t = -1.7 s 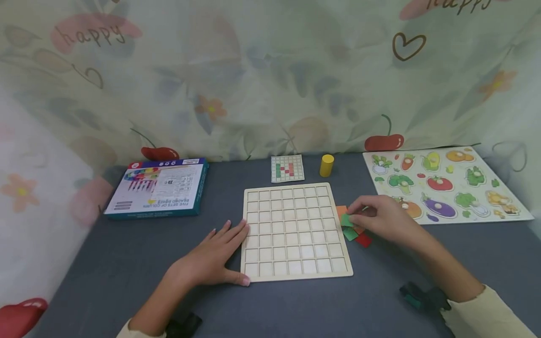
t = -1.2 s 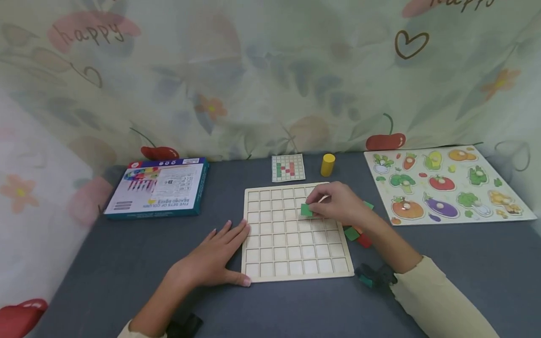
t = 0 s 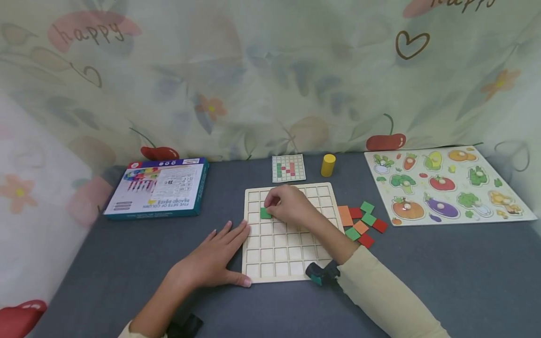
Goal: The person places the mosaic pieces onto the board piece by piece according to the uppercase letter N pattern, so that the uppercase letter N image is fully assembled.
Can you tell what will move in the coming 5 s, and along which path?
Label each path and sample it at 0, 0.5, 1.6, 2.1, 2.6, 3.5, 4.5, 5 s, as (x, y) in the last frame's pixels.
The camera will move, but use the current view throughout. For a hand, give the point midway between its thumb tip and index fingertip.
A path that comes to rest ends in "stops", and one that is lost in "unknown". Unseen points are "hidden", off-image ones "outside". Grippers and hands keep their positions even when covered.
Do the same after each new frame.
green square tile: (353, 234) (353, 234) hidden (352, 234) (351, 234) (350, 229) (294, 225) (275, 222)
right hand: (267, 208) (268, 212) (314, 227) (348, 230) (348, 231) (347, 225) (295, 218) (275, 217)

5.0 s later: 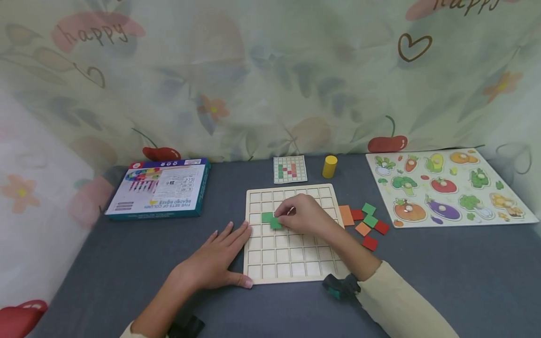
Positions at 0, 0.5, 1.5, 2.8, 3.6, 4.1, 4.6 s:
green square tile: (276, 223) (267, 229) stops
green square tile: (369, 208) (369, 208) (369, 208) (368, 209) (366, 206) (345, 206) (314, 212)
right hand: (277, 218) (269, 223) (283, 222) (365, 204) (362, 202) (344, 202) (313, 207)

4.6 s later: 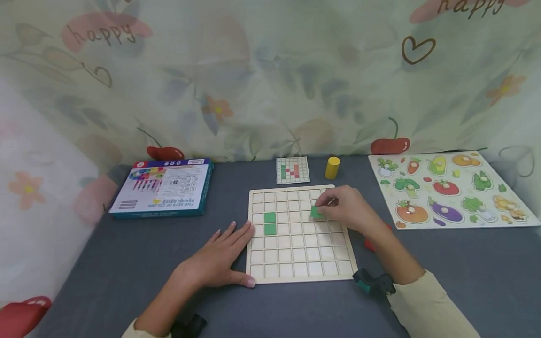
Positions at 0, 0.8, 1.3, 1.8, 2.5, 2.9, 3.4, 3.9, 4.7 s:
green square tile: (317, 212) (281, 233) (270, 242) stops
green square tile: (373, 222) (373, 222) (373, 222) (373, 222) (373, 222) (372, 222) (371, 222) (371, 221) (343, 230)
right hand: (316, 208) (281, 226) (272, 236) (271, 237) (292, 232) (344, 221) (366, 220) (365, 217) (341, 225)

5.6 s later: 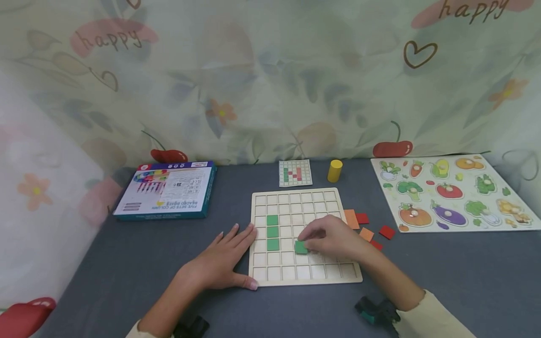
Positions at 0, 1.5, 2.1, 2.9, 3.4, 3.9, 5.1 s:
green square tile: (301, 247) (273, 259) stops
right hand: (302, 241) (275, 251) (276, 250) (321, 234) (357, 216) (358, 217) (351, 217)

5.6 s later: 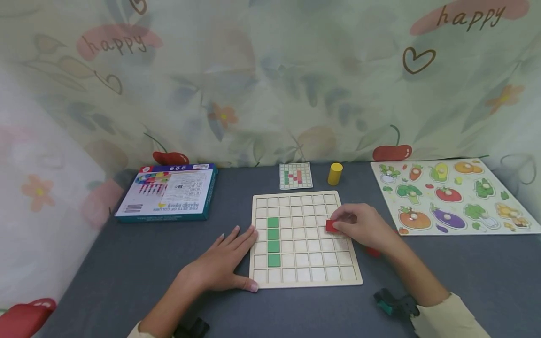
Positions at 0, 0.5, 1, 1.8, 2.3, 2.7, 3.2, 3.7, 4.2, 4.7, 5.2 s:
red square tile: (332, 226) (315, 227) (297, 230) (287, 233) stops
right hand: (331, 221) (314, 223) (298, 226) (287, 229) (287, 230) (286, 231) (294, 237) (341, 240) (368, 247) (365, 252) (361, 247)

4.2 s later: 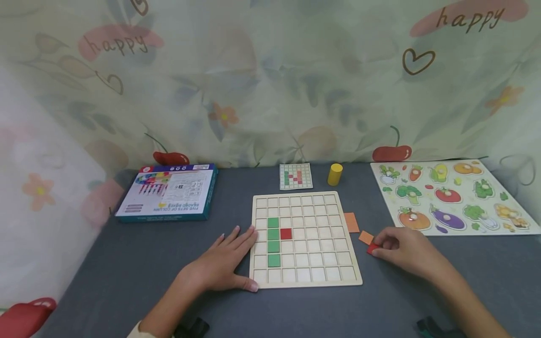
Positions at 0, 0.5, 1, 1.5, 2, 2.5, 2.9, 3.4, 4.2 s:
red square tile: (373, 250) (371, 255) (367, 253) (347, 250) (320, 244) (300, 242) stops
right hand: (368, 248) (365, 252) (361, 247) (343, 244) (318, 238) (299, 236) (301, 239) (301, 242) (348, 231)

